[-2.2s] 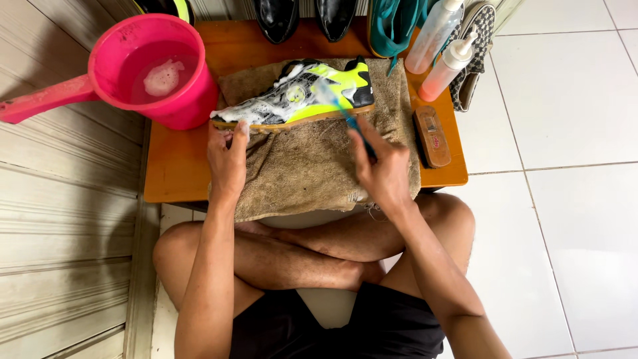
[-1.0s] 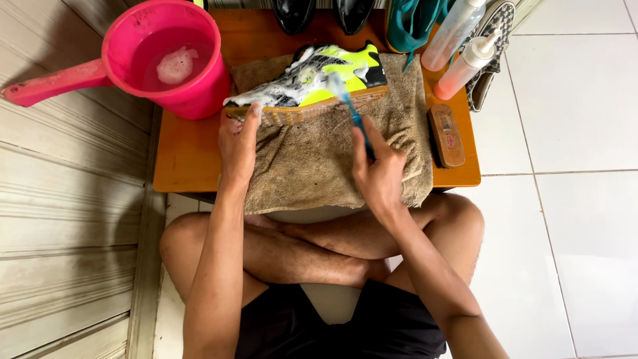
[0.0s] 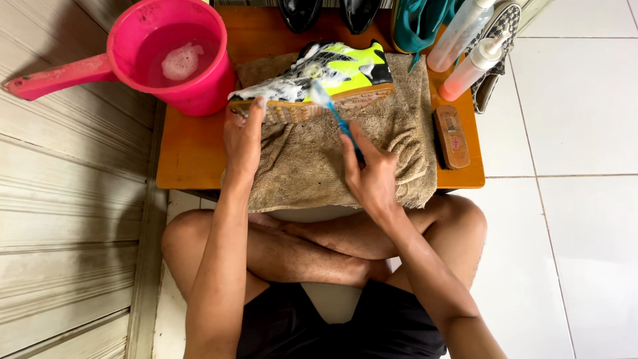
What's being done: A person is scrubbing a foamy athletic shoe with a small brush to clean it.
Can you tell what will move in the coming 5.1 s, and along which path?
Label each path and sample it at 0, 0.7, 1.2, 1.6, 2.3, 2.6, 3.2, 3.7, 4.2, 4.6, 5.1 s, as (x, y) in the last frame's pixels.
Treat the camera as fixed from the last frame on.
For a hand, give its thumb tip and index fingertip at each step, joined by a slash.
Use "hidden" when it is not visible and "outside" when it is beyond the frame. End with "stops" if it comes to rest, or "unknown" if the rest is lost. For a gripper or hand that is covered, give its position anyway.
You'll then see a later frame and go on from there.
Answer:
blue toothbrush: (338, 121) (360, 98) (384, 99) (389, 114) (386, 105) (383, 105) (388, 103) (410, 88) (402, 104) (394, 112) (388, 111)
left hand: (263, 95)/(248, 92) (265, 96)/(252, 93) (264, 100)/(252, 93) (263, 111)/(253, 101) (264, 114)/(253, 103) (263, 115)/(254, 106) (261, 119)/(249, 101) (266, 119)/(254, 98) (264, 120)/(253, 102) stops
right hand: (343, 140)/(345, 129) (364, 115)/(368, 102) (391, 117)/(378, 114) (398, 130)/(384, 127) (385, 122)/(389, 114) (381, 123)/(383, 116) (390, 115)/(391, 111) (413, 98)/(411, 92) (404, 116)/(402, 108) (395, 126)/(394, 119) (386, 127)/(388, 119)

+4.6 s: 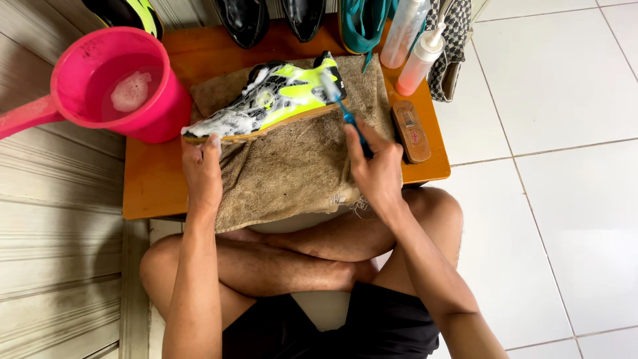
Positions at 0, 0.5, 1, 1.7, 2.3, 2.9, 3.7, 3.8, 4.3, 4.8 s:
blue toothbrush: (347, 115) (341, 115) (320, 111) (326, 120) (345, 111) (302, 136) (299, 129) (300, 128) (287, 133) (238, 150)
left hand: (219, 139)/(210, 126) (218, 138)/(209, 126) (219, 137)/(212, 131) (210, 117)/(204, 112) (213, 125)/(207, 119) (210, 108)/(202, 109) (214, 123)/(200, 112) (220, 131)/(198, 116) (232, 145)/(217, 129) (239, 147)/(225, 132)
right hand: (349, 129)/(349, 122) (340, 131)/(343, 122) (318, 127)/(323, 117) (328, 139)/(333, 128) (344, 128)/(350, 118) (311, 152)/(316, 139) (301, 146)/(302, 134) (301, 146)/(301, 134) (287, 151)/(292, 143) (245, 166)/(244, 157)

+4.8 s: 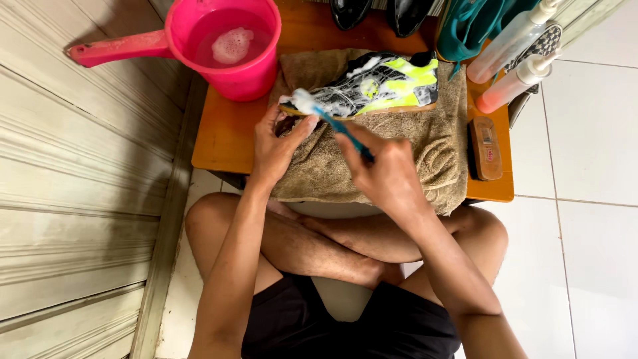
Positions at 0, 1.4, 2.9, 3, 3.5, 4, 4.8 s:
blue toothbrush: (334, 124) (379, 119) (386, 130) (378, 136) (399, 109) (408, 109) (426, 115)
left hand: (322, 122)/(309, 105) (321, 115)/(308, 104) (316, 105)/(304, 103) (318, 108)/(305, 104) (319, 111)/(305, 104) (312, 106)/(302, 100) (302, 108)/(297, 104)
right hand: (338, 141)/(336, 133) (383, 134)/(378, 128) (389, 145)/(389, 133) (382, 149)/(382, 137) (402, 117)/(401, 114) (409, 121)/(408, 113) (427, 131)/(427, 125)

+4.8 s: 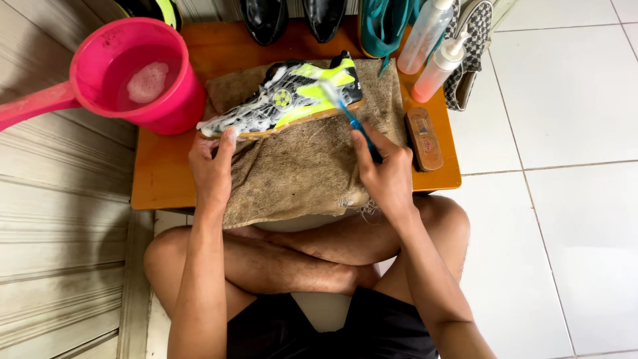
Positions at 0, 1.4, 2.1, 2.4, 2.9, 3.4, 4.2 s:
blue toothbrush: (352, 120) (378, 112) (376, 118) (363, 116) (376, 112) (392, 118) (373, 115)
left hand: (234, 133)/(231, 128) (217, 144)/(216, 147) (221, 129)/(221, 137) (219, 131)/(219, 136) (221, 129)/(221, 133) (222, 125)/(222, 127) (221, 132)/(221, 135)
right hand: (355, 136)/(356, 129) (381, 125)/(371, 123) (377, 134)/(378, 129) (364, 131)/(365, 123) (388, 129)/(366, 144) (404, 134)/(382, 151) (376, 131)/(374, 124)

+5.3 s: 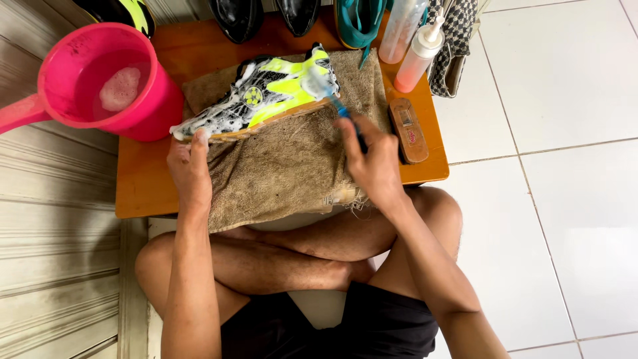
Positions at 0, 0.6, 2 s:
blue toothbrush: (340, 110) (338, 118) (351, 92)
right hand: (344, 121)/(335, 127) (342, 133)/(337, 135) (359, 105)/(348, 115)

